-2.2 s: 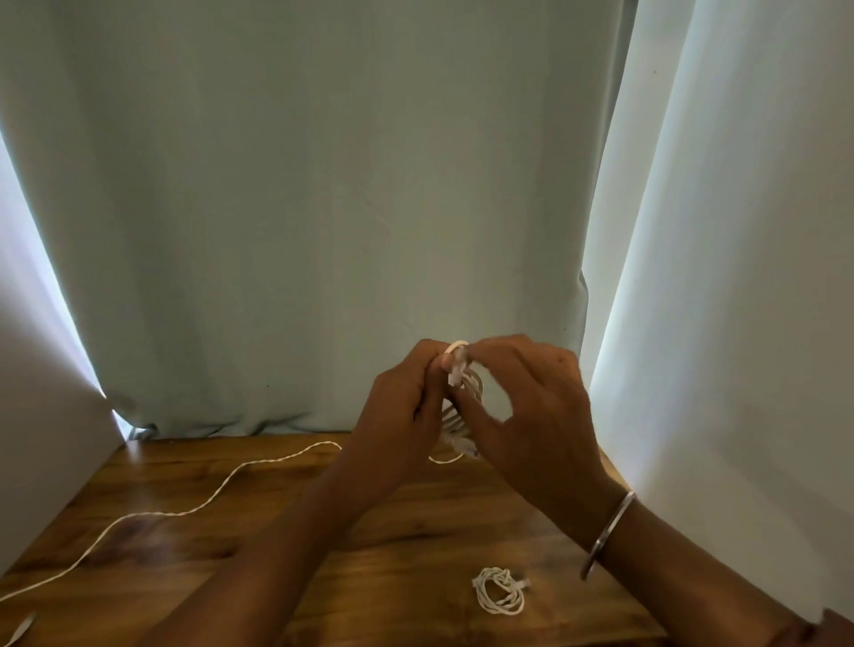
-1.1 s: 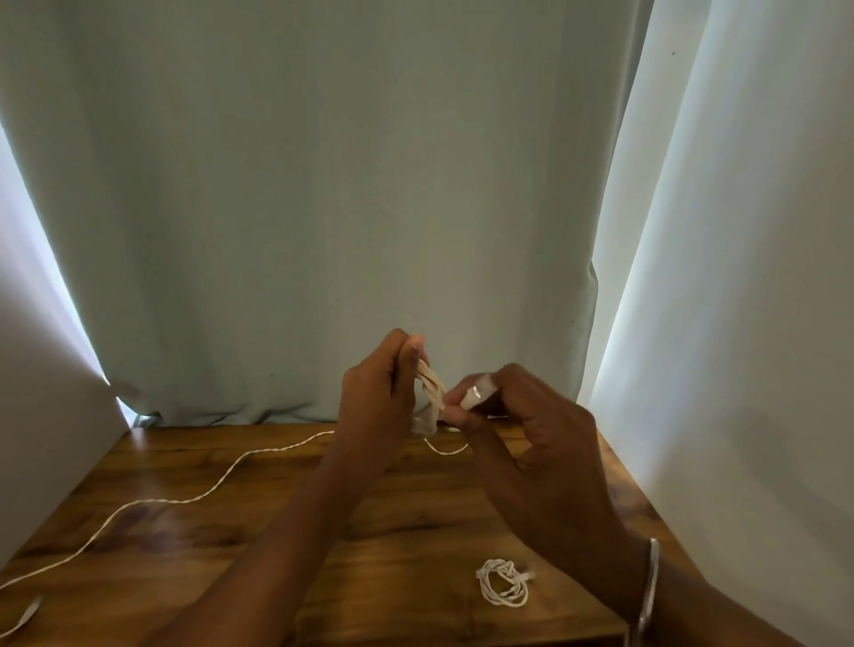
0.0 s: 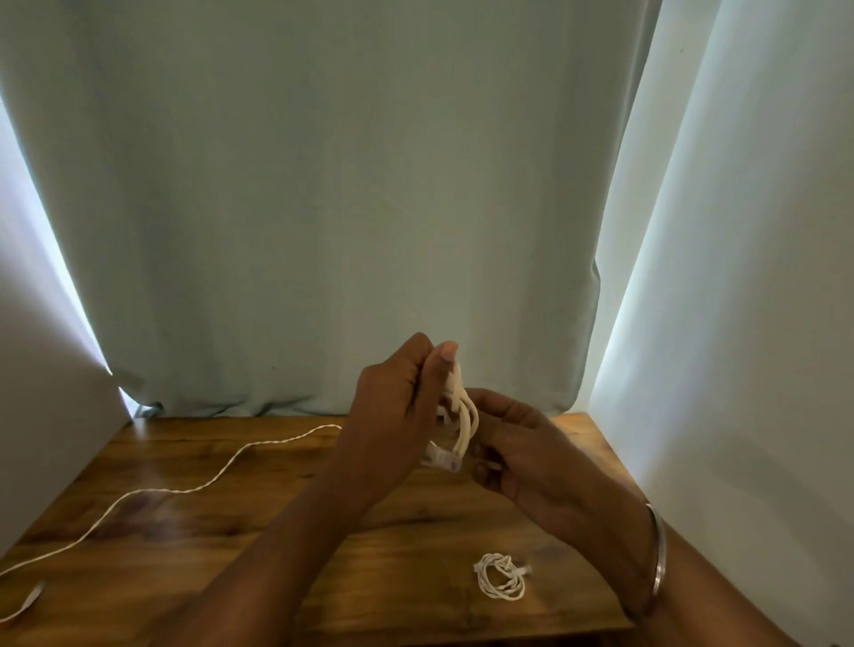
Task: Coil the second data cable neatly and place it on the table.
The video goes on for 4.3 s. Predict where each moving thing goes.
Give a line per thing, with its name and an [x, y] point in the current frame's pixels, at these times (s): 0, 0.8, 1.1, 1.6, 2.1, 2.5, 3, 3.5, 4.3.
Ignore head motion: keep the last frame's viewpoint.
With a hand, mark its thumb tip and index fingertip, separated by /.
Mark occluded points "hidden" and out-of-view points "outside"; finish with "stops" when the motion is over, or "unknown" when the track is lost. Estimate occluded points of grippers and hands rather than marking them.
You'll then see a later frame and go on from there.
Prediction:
white data cable: [455, 416] [449, 430] [414, 448] [474, 461] [456, 456] [440, 449] [438, 447] [422, 468] [421, 448]
left hand: [449, 350]/[444, 382] [442, 366]/[444, 396] [419, 380]/[405, 414] [466, 379]/[475, 425] [445, 380]/[466, 393] [424, 373]/[433, 417] [417, 374]/[425, 413] [440, 388]/[412, 440] [407, 353]/[407, 416]
right hand: [452, 420]/[434, 409] [472, 401]/[456, 400] [558, 380]/[552, 374] [491, 411]/[473, 416] [465, 449]/[449, 457] [420, 489]/[450, 485] [408, 482]/[428, 508] [468, 496]/[487, 523] [430, 475]/[443, 550]

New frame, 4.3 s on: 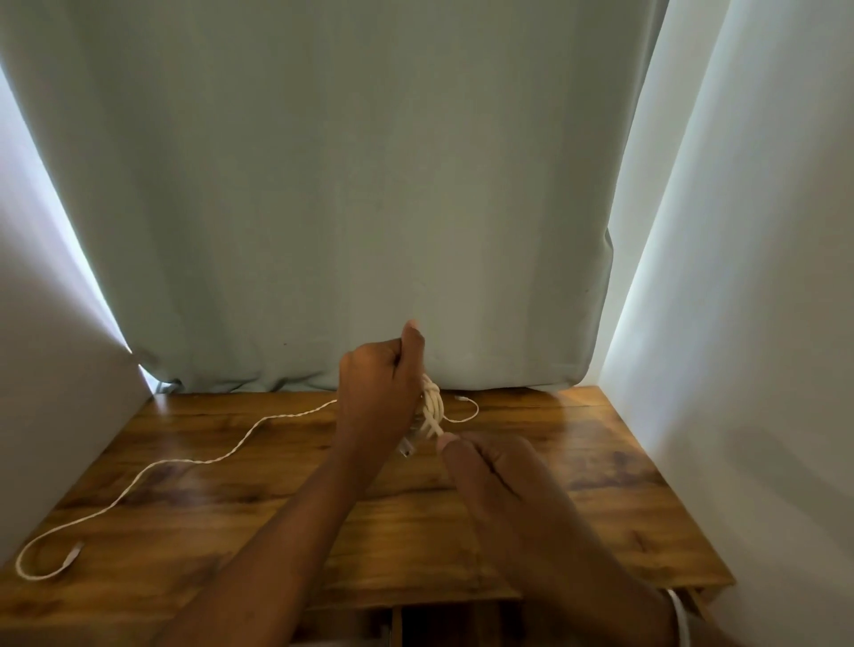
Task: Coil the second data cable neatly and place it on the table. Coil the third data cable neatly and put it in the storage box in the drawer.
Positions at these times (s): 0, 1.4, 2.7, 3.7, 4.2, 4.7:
white data cable: [428, 410] [440, 451] [422, 462] [460, 544] [439, 545] [417, 545]
left hand: [413, 319]/[414, 381] [440, 393]/[462, 404] [431, 416]/[438, 435] [457, 506]/[456, 498] [388, 567]/[392, 571] [375, 568]/[380, 578]
right hand: [437, 434]/[450, 502] [461, 413]/[431, 431] [460, 470]/[464, 522] [476, 541]/[473, 518] [444, 540]/[447, 536] [437, 527]/[446, 542]

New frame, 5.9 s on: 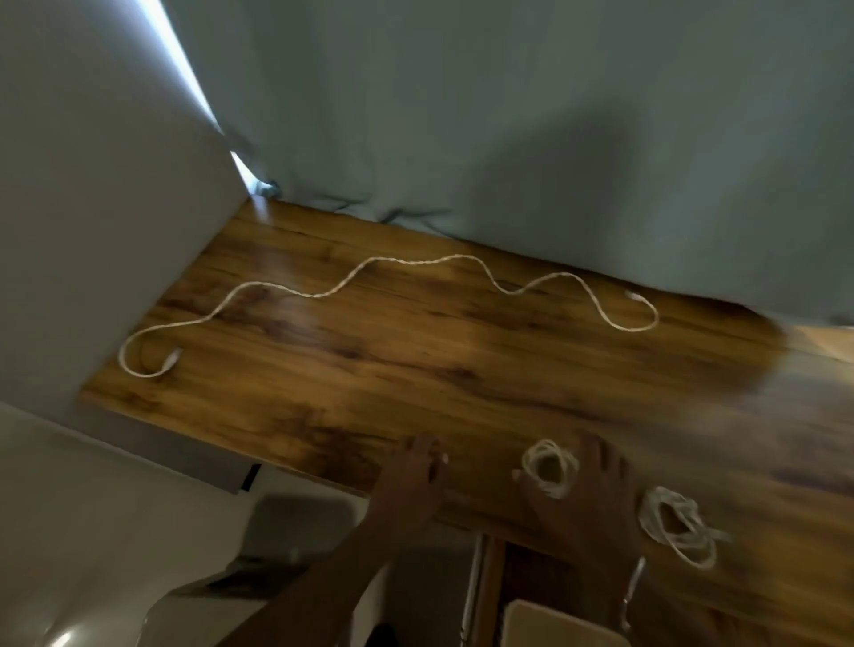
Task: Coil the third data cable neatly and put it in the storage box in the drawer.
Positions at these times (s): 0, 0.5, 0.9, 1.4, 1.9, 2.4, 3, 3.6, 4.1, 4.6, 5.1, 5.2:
twisted white data cable: [363, 264] [374, 262] [365, 255] [416, 273] [697, 0] hidden outside outside outside outside outside outside
left hand: [444, 455]/[441, 439] [154, 334]/[119, 321] [148, 312]/[165, 323] outside unknown
right hand: [517, 482]/[569, 441] [255, 356]/[254, 335] [204, 332]/[181, 290] [354, 132]/[349, 166] unknown

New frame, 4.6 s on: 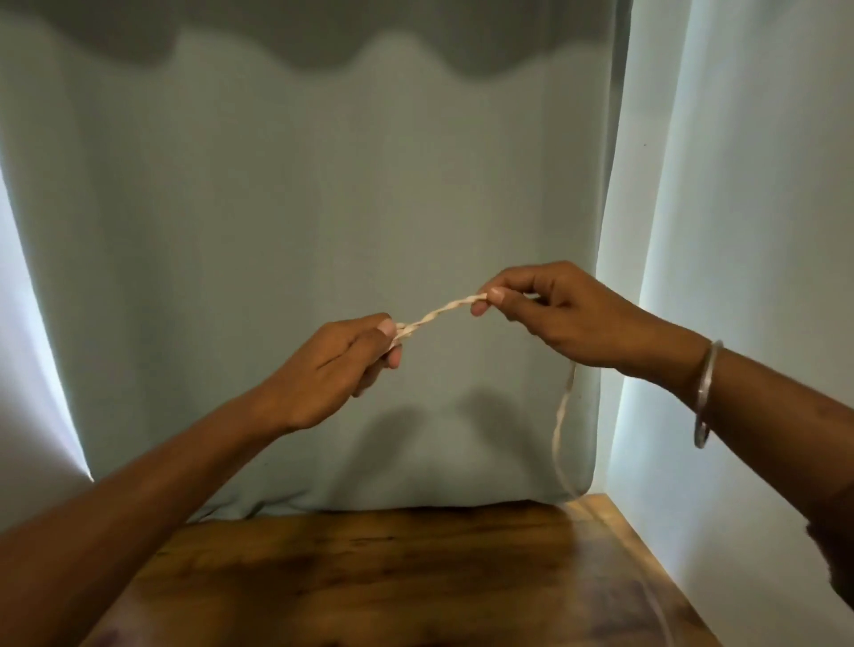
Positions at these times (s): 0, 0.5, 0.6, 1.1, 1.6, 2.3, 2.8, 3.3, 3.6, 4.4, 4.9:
twisted white data cable: [411, 327] [446, 279] [433, 266] [414, 398] [459, 311] [446, 389] [419, 339] [449, 456] [451, 463] [460, 465] [439, 448]
left hand: [388, 319]/[392, 365] [444, 259]/[478, 282] [438, 267]/[464, 280] [406, 380]/[398, 423] [460, 287]/[487, 308] [431, 366]/[435, 426] [398, 301]/[421, 343] [448, 401]/[443, 472] [444, 432]/[435, 462] [467, 377]/[466, 447] [435, 361]/[431, 418]
right hand: [492, 290]/[472, 309] [443, 354]/[435, 410] [424, 387]/[423, 438] [474, 353]/[468, 366] [456, 360]/[449, 417] [464, 320]/[467, 324] [435, 447]/[427, 481] [469, 410]/[457, 414] [478, 374]/[465, 365] [483, 394]/[469, 378] [477, 410]/[462, 397]

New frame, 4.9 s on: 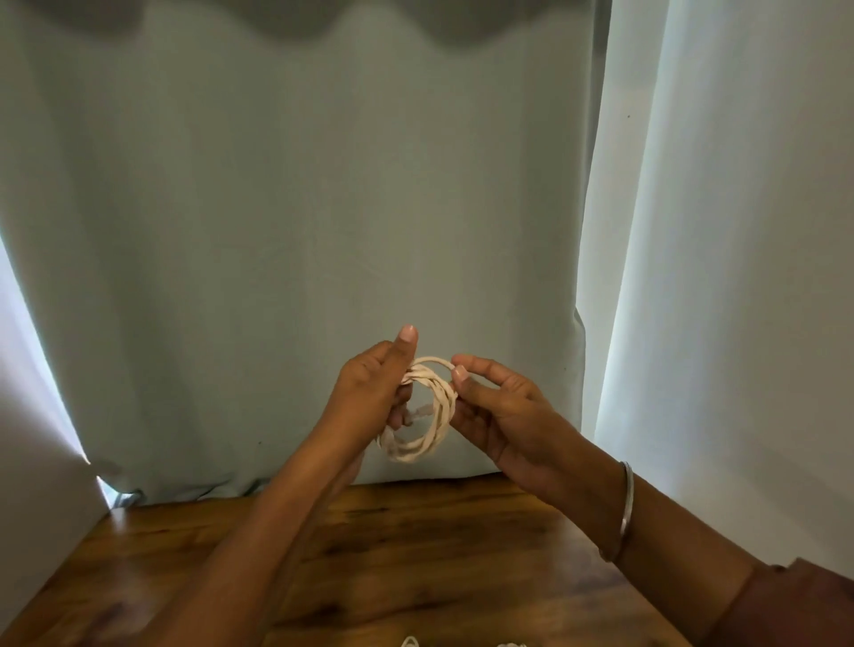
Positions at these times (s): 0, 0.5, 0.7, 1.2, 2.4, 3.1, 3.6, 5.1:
twisted white data cable: [419, 411] [416, 417] [416, 416] [432, 421] [402, 425] [440, 455] [433, 446] [402, 500]
left hand: [413, 327]/[411, 382] [408, 339]/[397, 376] [407, 336]/[394, 373] [416, 338]/[418, 377] [380, 338]/[402, 397] [426, 368]/[438, 431] [415, 371]/[418, 410] [376, 423]/[382, 478]
right hand: [455, 374]/[443, 364] [450, 376]/[437, 360] [448, 382]/[434, 385] [436, 386]/[418, 389] [393, 441]/[395, 438] [469, 394]/[445, 401] [446, 429]/[428, 428] [450, 474]/[431, 477]

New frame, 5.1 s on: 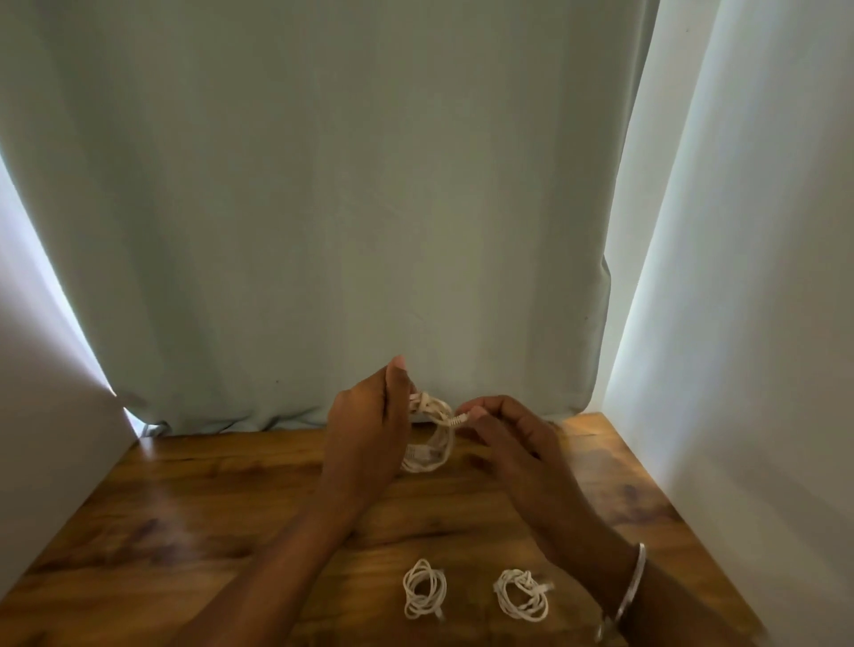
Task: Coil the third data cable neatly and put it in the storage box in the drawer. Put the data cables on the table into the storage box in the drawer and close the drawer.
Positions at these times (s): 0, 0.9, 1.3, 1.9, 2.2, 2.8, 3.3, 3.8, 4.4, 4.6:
twisted white data cable: [428, 432] [446, 574] outside outside outside stops
coiled white data cable: [522, 595] [522, 595] [522, 595] [522, 595] [522, 595] [509, 591] outside outside outside outside
left hand: [402, 357]/[406, 412] [435, 537]/[445, 538] outside outside outside outside/[494, 623] outside outside outside/[386, 619] outside/[387, 622]
right hand: [476, 411]/[456, 412] [483, 563]/[477, 544] outside outside outside [500, 609]/[508, 575] outside outside [410, 619]/[419, 557] [406, 614]/[418, 568]

